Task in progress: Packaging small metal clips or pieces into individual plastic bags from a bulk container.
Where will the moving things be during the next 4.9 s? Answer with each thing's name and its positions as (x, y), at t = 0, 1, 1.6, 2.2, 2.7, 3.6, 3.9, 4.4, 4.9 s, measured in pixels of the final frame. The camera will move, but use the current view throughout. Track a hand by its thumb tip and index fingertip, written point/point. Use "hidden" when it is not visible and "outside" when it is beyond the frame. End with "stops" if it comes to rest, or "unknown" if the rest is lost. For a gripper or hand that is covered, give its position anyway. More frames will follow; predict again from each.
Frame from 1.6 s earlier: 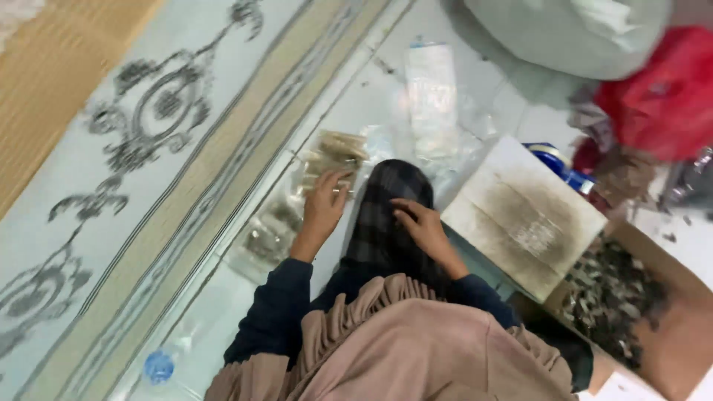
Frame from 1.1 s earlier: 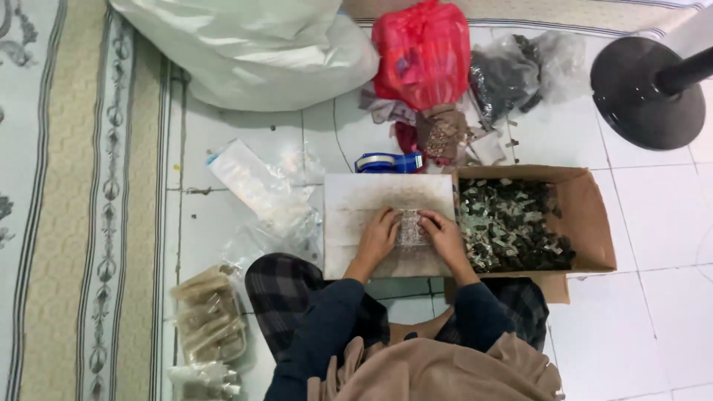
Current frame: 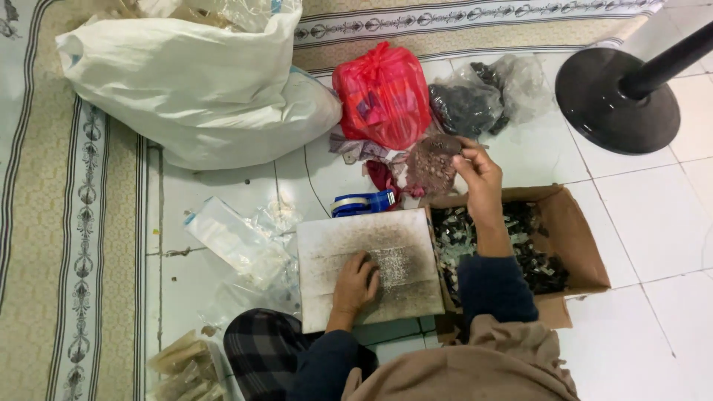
brown patterned cloth: (432, 164) (436, 258) (463, 281) (446, 172) (448, 131) (433, 148) stops
left hand: (377, 270)/(374, 263) (431, 267)/(420, 252) (461, 283)/(462, 274) (450, 176)/(441, 160) (440, 140)/(437, 125) (435, 251)/(439, 241) (456, 251)/(457, 243) (463, 237)/(473, 224) (458, 220)/(463, 211)
right hand: (453, 155)/(452, 157) (445, 310)/(426, 282) (505, 315)/(457, 284) (443, 304)/(428, 293) (450, 301)/(438, 290) (458, 257)/(453, 243) (467, 254)/(465, 247) (479, 255)/(480, 239) (441, 277)/(438, 268)

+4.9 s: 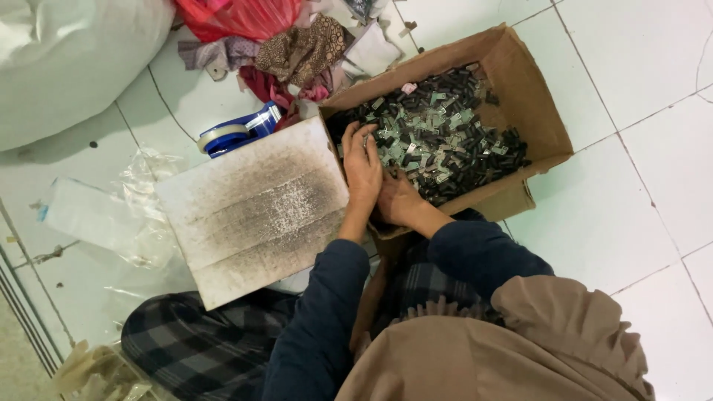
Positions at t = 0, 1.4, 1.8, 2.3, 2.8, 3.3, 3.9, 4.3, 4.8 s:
left hand: (370, 137)/(375, 123) (354, 135)/(358, 120) (350, 134)/(348, 116) (387, 145)/(389, 133) (398, 167)/(398, 155) (400, 165)/(400, 156) stops
right hand: (380, 203)/(378, 193) (464, 116)/(470, 107) (373, 135)/(367, 124) (429, 129)/(429, 128) (434, 187)/(437, 164) (431, 195)/(433, 166) (459, 163)/(461, 143) (495, 139)/(492, 131) (437, 177)/(435, 153)

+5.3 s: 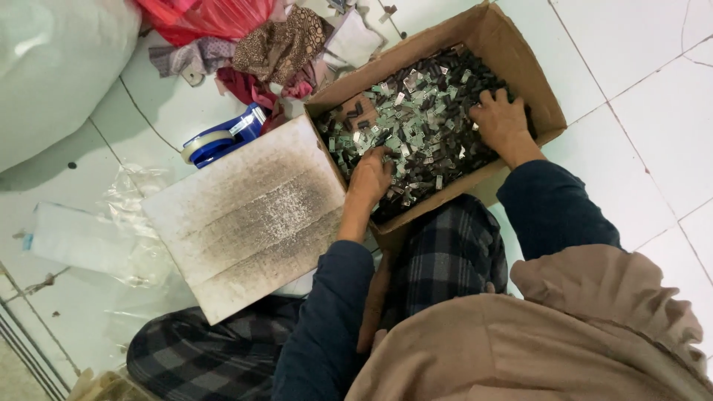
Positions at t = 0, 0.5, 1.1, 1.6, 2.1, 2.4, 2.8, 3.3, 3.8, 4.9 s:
left hand: (390, 163)/(389, 153) (391, 163)/(390, 152) (348, 131)/(353, 115) (346, 129)/(351, 113) (354, 130)/(359, 115) (370, 142)/(375, 130) (383, 161)/(384, 151) (386, 163)/(387, 155) (386, 167)/(387, 159) (401, 195)/(396, 185)
right hand: (479, 124)/(476, 117) (447, 157)/(441, 143) (403, 127)/(400, 113) (455, 146)/(456, 138) (426, 169)/(432, 147) (420, 176)/(428, 152) (434, 178)/(430, 151) (419, 184)/(420, 162) (422, 182)/(420, 151) (350, 134)/(343, 130)

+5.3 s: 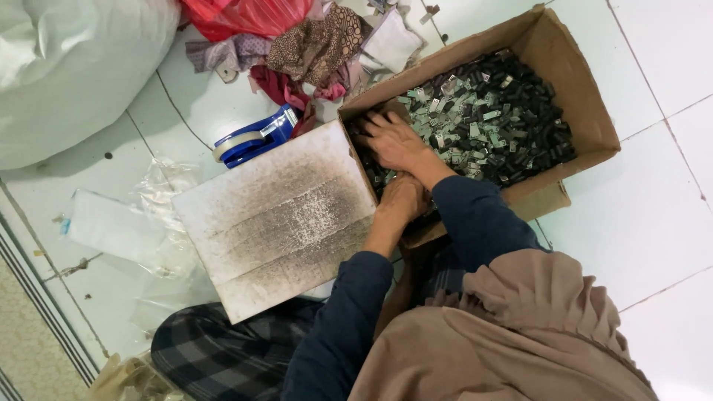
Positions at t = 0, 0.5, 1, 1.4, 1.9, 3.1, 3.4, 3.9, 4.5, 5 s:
left hand: (426, 200)/(420, 187) (426, 180)/(427, 169) (393, 146)/(399, 121) (385, 143)/(390, 117) (387, 134)/(391, 117) (389, 136)/(396, 121) stops
right hand: (378, 147)/(374, 143) (449, 109)/(448, 106) (444, 127)/(439, 110) (412, 153)/(411, 147) (425, 188)/(420, 180) (469, 162)/(473, 164) (464, 149)/(453, 124) (489, 109)/(498, 88) (469, 111)/(474, 103) (415, 162)/(418, 159)

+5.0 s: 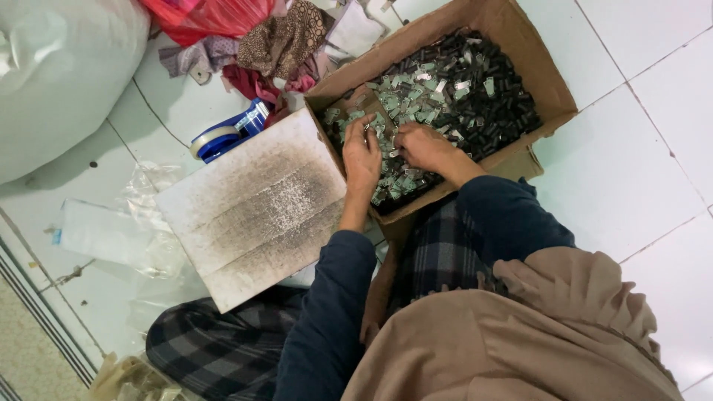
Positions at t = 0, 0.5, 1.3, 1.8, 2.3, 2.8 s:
handful of small metal clips: hidden hidden (399, 171) (392, 151) stops
left hand: (370, 129)/(375, 115) (380, 148)/(380, 130) (391, 180)/(394, 159) (381, 153)/(387, 136) (375, 153)/(384, 125) (380, 126)/(384, 121)
right hand: (400, 151)/(403, 148) (424, 133)/(423, 121) (408, 174)/(404, 175) (409, 147)/(402, 140) (399, 150)/(395, 134) (404, 153)/(399, 136)

